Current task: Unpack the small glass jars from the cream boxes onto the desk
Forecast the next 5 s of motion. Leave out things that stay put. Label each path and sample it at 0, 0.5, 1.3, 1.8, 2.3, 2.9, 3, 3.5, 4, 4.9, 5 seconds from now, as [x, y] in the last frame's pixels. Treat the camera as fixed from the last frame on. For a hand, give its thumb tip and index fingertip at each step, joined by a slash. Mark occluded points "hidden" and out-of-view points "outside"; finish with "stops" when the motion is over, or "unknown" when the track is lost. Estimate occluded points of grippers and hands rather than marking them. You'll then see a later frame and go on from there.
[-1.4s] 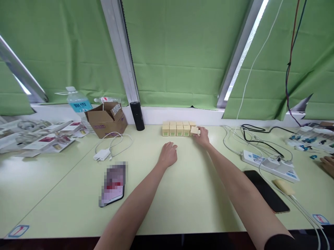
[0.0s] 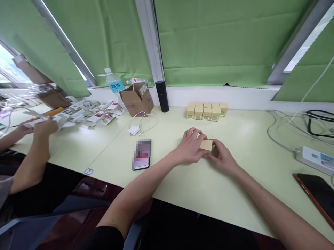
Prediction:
small cream box: [206, 146] [204, 148] [207, 145] [217, 141] [215, 143] [212, 145] [212, 145] [211, 147] [212, 148] [210, 150] [210, 149]
left hand: [207, 152]/[208, 142] [205, 153]/[205, 143] [204, 148]/[202, 144] [203, 143]/[200, 149] [203, 144]/[206, 144] [194, 135]/[196, 129] [203, 142]/[204, 135] [205, 148]/[208, 147] [206, 145]/[208, 143] [201, 145]/[210, 137] [205, 146]/[210, 138]
right hand: [204, 153]/[207, 143] [205, 154]/[205, 142] [206, 152]/[210, 142] [213, 145]/[221, 137] [209, 148]/[220, 142] [209, 151]/[218, 148] [206, 152]/[219, 149] [215, 150]/[208, 145] [216, 145]/[214, 145] [218, 146]/[210, 148] [216, 145]/[210, 149]

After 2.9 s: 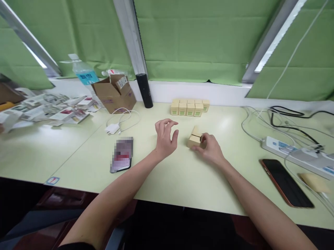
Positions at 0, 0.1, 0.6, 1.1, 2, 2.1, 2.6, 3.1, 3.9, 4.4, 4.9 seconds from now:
small cream box: [195, 140] [194, 140] [193, 142] [194, 143] [192, 145] [192, 144] [188, 139] [185, 136] [187, 134] [191, 134] [194, 130]
green jar lid: hidden hidden hidden [195, 141] [192, 141] [192, 141] [190, 136] [204, 115] [208, 119] [211, 124] [211, 124]
small clear glass jar: hidden hidden hidden hidden hidden hidden hidden [202, 120] [205, 125] [207, 128] [207, 128]
left hand: [177, 131]/[178, 125] [185, 138]/[186, 130] [188, 143]/[191, 142] [189, 140]/[191, 138] [184, 140]/[193, 132] [188, 141]/[193, 133] [190, 148]/[189, 131] [185, 144]/[182, 126] [187, 142]/[180, 126] [192, 142]/[184, 124] [183, 142]/[190, 127]
right hand: [193, 146]/[200, 142] [189, 147]/[201, 144] [197, 145]/[191, 140] [198, 140]/[196, 140] [200, 141]/[193, 143] [199, 140]/[193, 144] [197, 133]/[193, 133] [209, 113]/[209, 115] [199, 135]/[201, 125] [193, 139]/[195, 128] [195, 135]/[191, 129]

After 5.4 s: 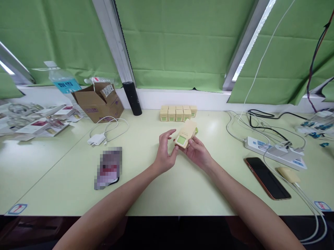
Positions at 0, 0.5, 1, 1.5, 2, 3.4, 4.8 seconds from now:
small cream box: [185, 135] [185, 137] [184, 137] [184, 137] [181, 138] [183, 135] [182, 141]
left hand: [176, 147]/[175, 132] [180, 146]/[179, 137] [179, 145]/[178, 137] [181, 145]/[178, 138] [180, 148]/[176, 138] [181, 146]/[178, 139] [181, 144]/[176, 143]
right hand: [188, 139]/[182, 133] [188, 141]/[185, 134] [186, 142]/[183, 134] [185, 143]/[183, 135] [182, 144]/[182, 135] [187, 138]/[185, 135] [181, 144]/[182, 138]

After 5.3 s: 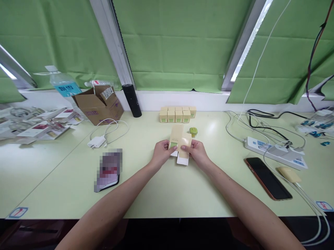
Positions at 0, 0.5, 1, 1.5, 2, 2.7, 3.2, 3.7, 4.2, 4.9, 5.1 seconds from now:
small cream box: [181, 143] [179, 143] [150, 130] [148, 128] stops
green jar lid: [194, 131] [194, 131] [194, 131] [194, 131] [194, 131] [184, 137] [180, 143] [193, 134] [196, 134] [190, 137] [186, 145]
small clear glass jar: [193, 135] [193, 135] [193, 135] [193, 135] [193, 135] [184, 141] [179, 147] [179, 146] [162, 125] [161, 127] [161, 127]
white plastic jar insert: hidden hidden hidden hidden hidden hidden hidden [189, 136] [192, 137] [186, 140] [184, 149]
left hand: [179, 147]/[175, 147] [176, 143]/[173, 147] [146, 130]/[143, 127] [146, 129]/[139, 126] [166, 132]/[167, 127] [180, 151]/[179, 138] [182, 149]/[180, 141] [181, 150]/[180, 141] [163, 128]/[163, 123] [182, 144]/[180, 135] [183, 144]/[182, 137]
right hand: [179, 148]/[181, 144] [180, 145]/[180, 143] [179, 144]/[182, 141] [180, 145]/[182, 141] [189, 139]/[190, 139] [185, 142]/[184, 135] [182, 142]/[181, 143] [194, 127]/[196, 132] [196, 130]/[198, 133] [190, 132]/[192, 137] [184, 138]/[187, 141]

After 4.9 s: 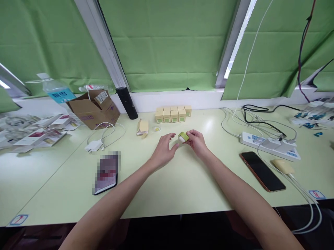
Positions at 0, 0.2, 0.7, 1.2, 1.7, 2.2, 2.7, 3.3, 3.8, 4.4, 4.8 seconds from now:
green jar lid: [184, 136] [180, 144] [179, 144] [172, 142] [172, 140] [170, 141] [172, 141] [171, 140] [154, 128] [146, 126] [154, 129]
white plastic jar insert: [181, 140] [180, 148] [177, 149] [175, 142] [175, 142] [173, 142] [176, 138] [175, 139] [174, 133] [156, 133] [156, 134]
left hand: [177, 144]/[176, 135] [179, 143]/[177, 137] [177, 141]/[175, 142] [171, 137]/[171, 139] [174, 141]/[175, 137] [171, 142]/[176, 141] [171, 141]/[174, 137] [174, 146]/[174, 137] [157, 132]/[151, 125] [150, 129]/[144, 122] [157, 132]/[153, 125]
right hand: [185, 131]/[187, 135] [178, 137]/[182, 140] [180, 135]/[181, 138] [178, 143]/[172, 139] [179, 144]/[172, 138] [178, 144]/[170, 139] [177, 142]/[175, 137] [176, 142]/[174, 137] [172, 136]/[173, 131] [158, 136]/[155, 131] [167, 141]/[166, 134]

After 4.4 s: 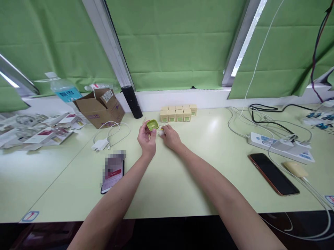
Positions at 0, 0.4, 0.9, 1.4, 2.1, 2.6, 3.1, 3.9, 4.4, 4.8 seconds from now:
green jar lid: [152, 125] [161, 128] [181, 140] [183, 141] [181, 143] [181, 141] [182, 144] [166, 132] [157, 129] [160, 130]
tiny pale lid piece: hidden hidden hidden hidden hidden hidden hidden [185, 139] [168, 128] [168, 128]
left hand: [156, 129]/[150, 121] [164, 132]/[159, 124] [184, 146]/[180, 136] [178, 138]/[177, 149] [180, 139]/[177, 148] [176, 136]/[182, 139] [181, 140]/[185, 146] [168, 131]/[167, 129] [162, 130]/[154, 126] [164, 131]/[157, 128]
right hand: [163, 135]/[161, 130] [173, 141]/[172, 133] [183, 145]/[179, 135] [183, 146]/[182, 137] [182, 148]/[180, 140] [183, 145]/[180, 137] [185, 144]/[180, 146] [188, 138]/[184, 139] [172, 128]/[169, 129] [170, 129]/[169, 125]

